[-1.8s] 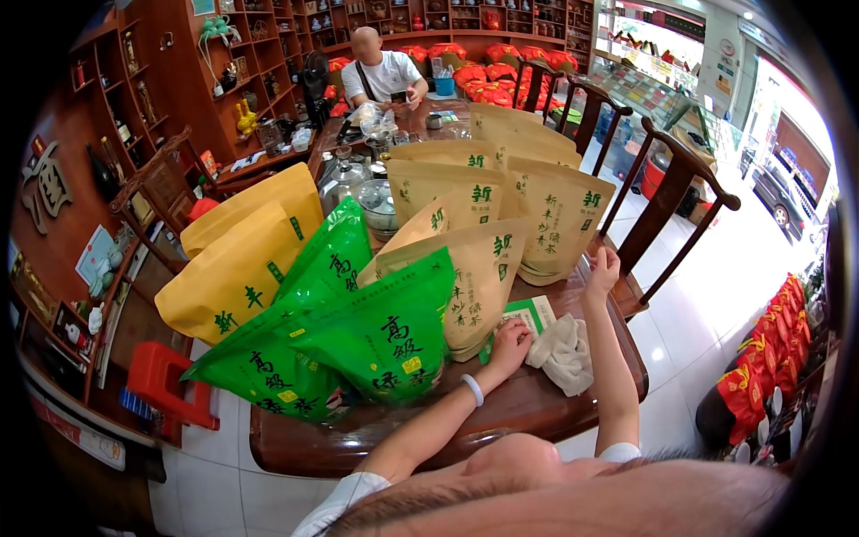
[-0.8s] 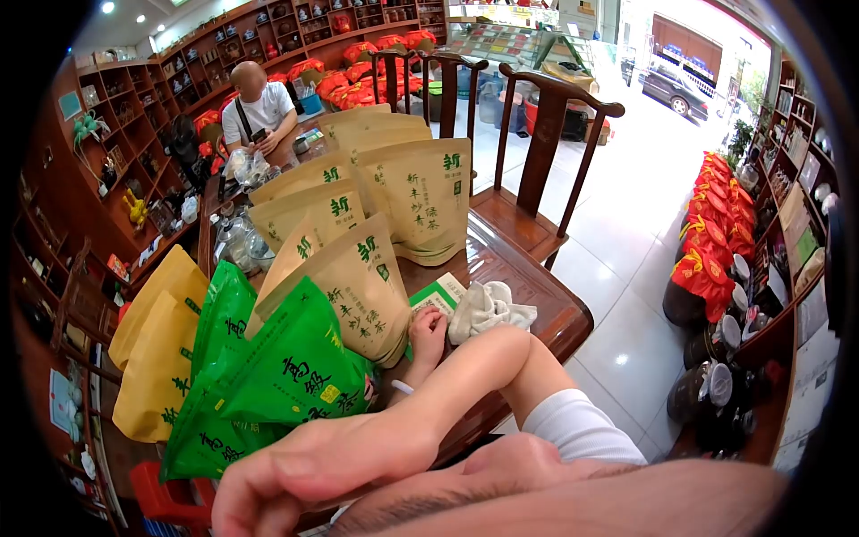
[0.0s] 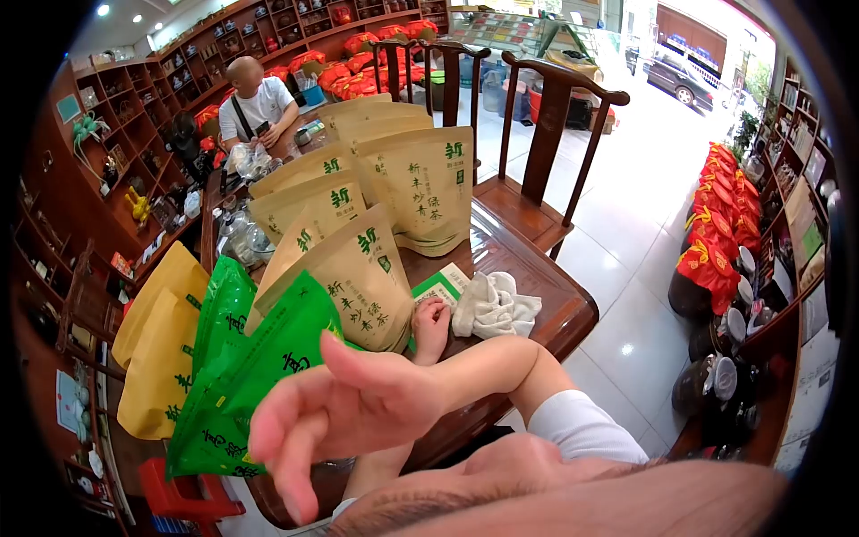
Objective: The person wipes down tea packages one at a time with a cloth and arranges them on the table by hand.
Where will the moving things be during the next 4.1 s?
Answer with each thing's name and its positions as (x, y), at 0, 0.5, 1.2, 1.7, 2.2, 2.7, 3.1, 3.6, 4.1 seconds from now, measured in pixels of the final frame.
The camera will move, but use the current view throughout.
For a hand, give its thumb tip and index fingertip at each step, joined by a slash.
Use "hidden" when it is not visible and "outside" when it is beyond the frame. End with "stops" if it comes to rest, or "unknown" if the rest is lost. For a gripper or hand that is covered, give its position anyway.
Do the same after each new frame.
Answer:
right hand: (325, 340)/(260, 471) (278, 416)/(219, 476) (309, 384)/(257, 488) (325, 396)/(250, 501) (291, 476)/outside (313, 531)/outside (357, 515)/(333, 514) (408, 283)/(399, 281) (365, 202)/(361, 196)

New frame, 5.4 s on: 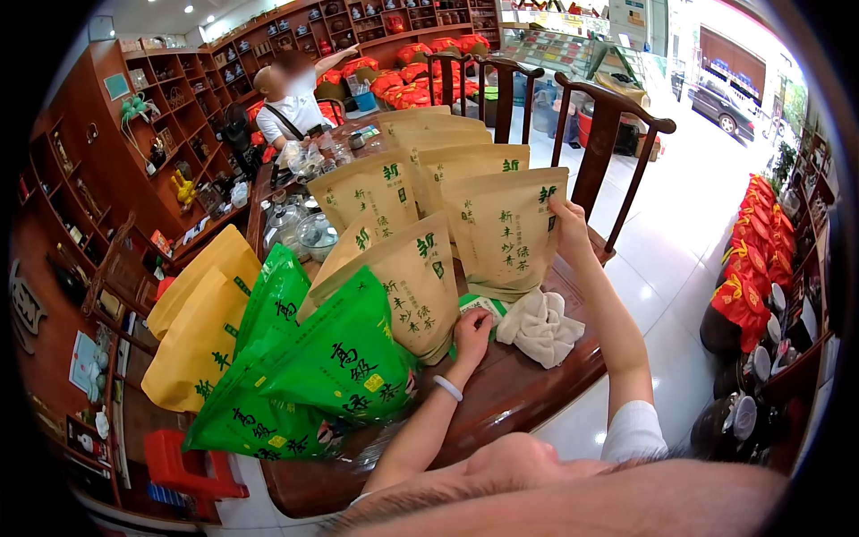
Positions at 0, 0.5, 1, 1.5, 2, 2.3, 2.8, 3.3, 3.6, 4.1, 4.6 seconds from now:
right hand: (552, 198)/(542, 200) (561, 201)/(549, 202) (519, 364)/(519, 335) (515, 345)/(522, 328) stops

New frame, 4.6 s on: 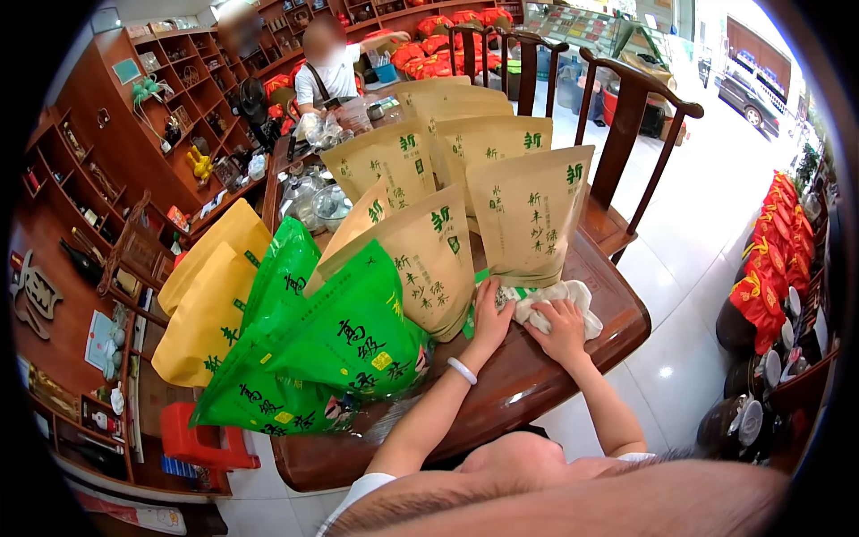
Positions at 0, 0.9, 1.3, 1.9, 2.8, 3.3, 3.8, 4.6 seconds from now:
white cloth: (561, 307) (560, 310) (563, 307) (550, 193) (513, 222) (517, 232) (551, 219) (591, 204)
right hand: (530, 325)/(538, 308) (530, 326)/(539, 310) (534, 323)/(542, 309) (569, 186)/(578, 162) (501, 201)/(502, 156) (507, 197)/(507, 160) (553, 179)/(551, 140) (608, 161)/(594, 152)

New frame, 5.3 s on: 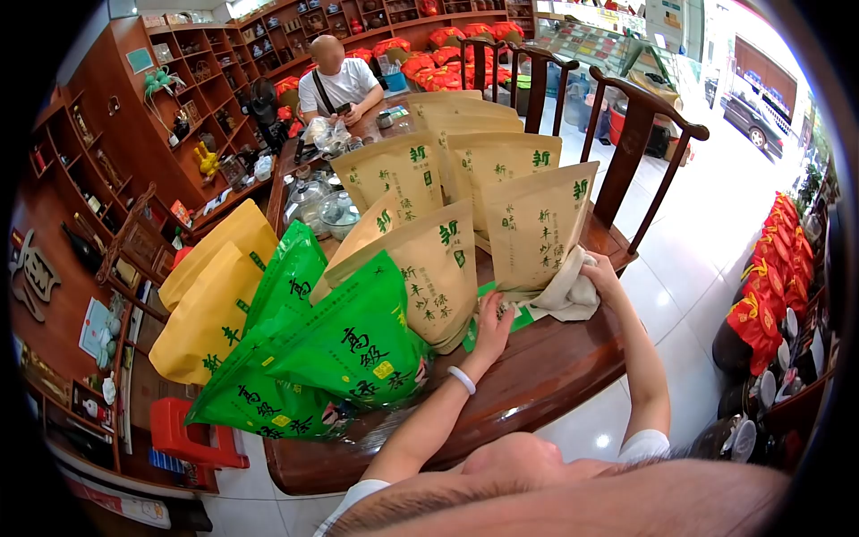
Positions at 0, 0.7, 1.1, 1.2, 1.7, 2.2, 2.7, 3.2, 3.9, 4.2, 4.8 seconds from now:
white cloth: (568, 289) (558, 296) (562, 270) (567, 243) (530, 316) (525, 313) (523, 336) (544, 344) (533, 342) (543, 344) (543, 344)
kraft paper tea pouch: (538, 228) (538, 228) (538, 228) (538, 228) (538, 228) (538, 228) (538, 228) (538, 228) (538, 228) (538, 228) (526, 216)
right hand: (575, 265)/(571, 258) (565, 298)/(583, 270) (570, 270)/(592, 237) (576, 242)/(605, 207) (536, 324)/(543, 298) (529, 327)/(538, 304) (512, 355)/(518, 335) (550, 357)/(559, 337) (534, 358)/(541, 328) (563, 283)/(588, 245) (540, 273)/(568, 235)

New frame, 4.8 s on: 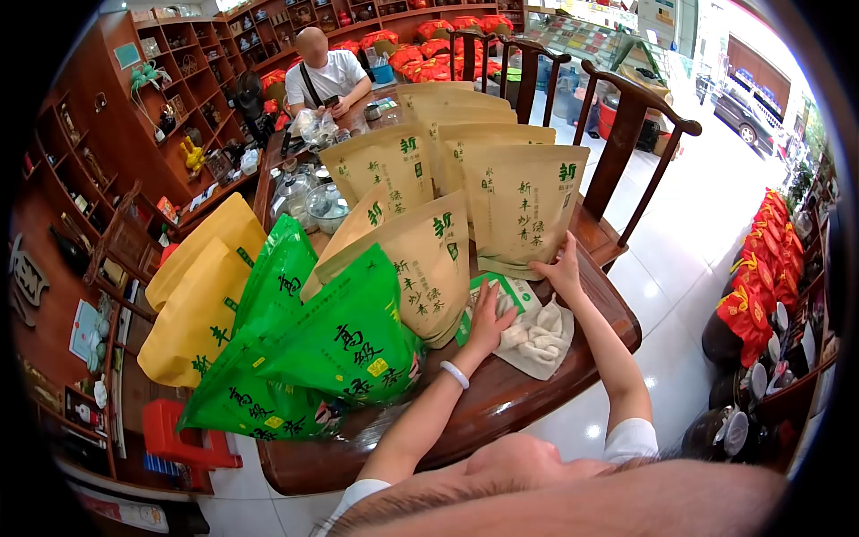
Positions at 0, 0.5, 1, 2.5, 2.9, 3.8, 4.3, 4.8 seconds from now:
white cloth: (537, 337) (537, 337) (537, 337) (537, 337) (537, 337) (537, 337) (537, 337) (575, 297)
kraft paper tea pouch: (523, 208) (520, 203) (516, 197) (506, 165) stops
kraft paper tea pouch: (381, 162) (381, 162) (381, 162) (378, 169) (435, 173) (540, 236) stops
left hand: (515, 310)/(496, 284) (514, 309)/(498, 287) (513, 309)/(498, 287) (512, 310)/(505, 298) (511, 309)/(505, 298) (503, 305)/(494, 294) stops
right hand: (533, 266)/(561, 228) (532, 256)/(555, 223) (524, 251)/(549, 219) (367, 132)/(376, 130) (433, 128)/(445, 124) (571, 179)/(570, 174) (536, 352)/(530, 322) (584, 284)/(594, 266)

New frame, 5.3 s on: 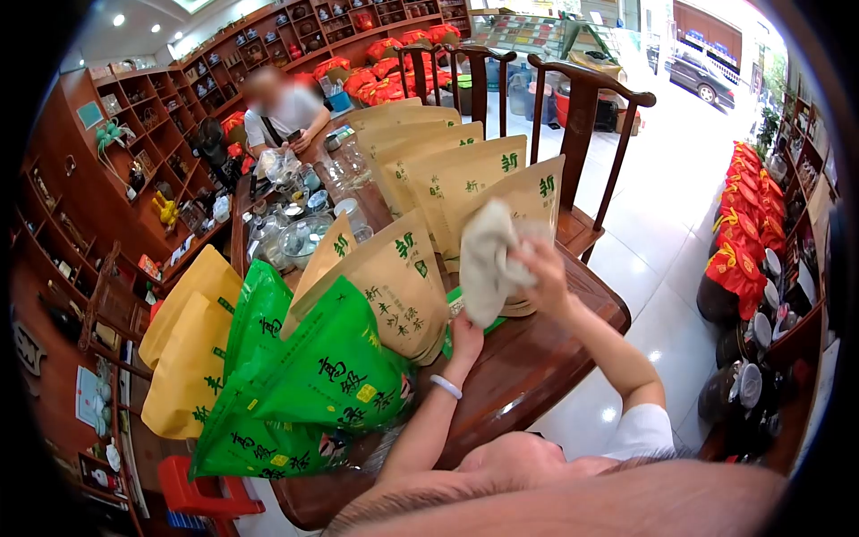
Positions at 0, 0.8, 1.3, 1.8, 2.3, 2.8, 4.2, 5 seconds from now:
white cloth: (490, 262) (490, 257) (568, 263) (557, 221) (551, 226) (554, 284) (549, 301) (549, 302)
kraft paper tea pouch: (523, 201) (523, 201) (523, 201) (523, 201) (523, 201) (523, 201) (508, 251) (508, 249)
left hand: (484, 311)/(482, 299) (480, 314)/(481, 310) (482, 315)/(481, 312) (484, 316)/(484, 318) (484, 316)/(482, 319) (480, 313)/(476, 315) (475, 301)/(481, 297) (477, 302)/(481, 295)
right hand: (518, 274)/(515, 254) (508, 279)/(491, 261) (584, 246)/(584, 235) (548, 241)/(562, 208) (557, 194)/(553, 173) (550, 269)/(545, 255) (539, 301)/(546, 277) (539, 301)/(544, 278)

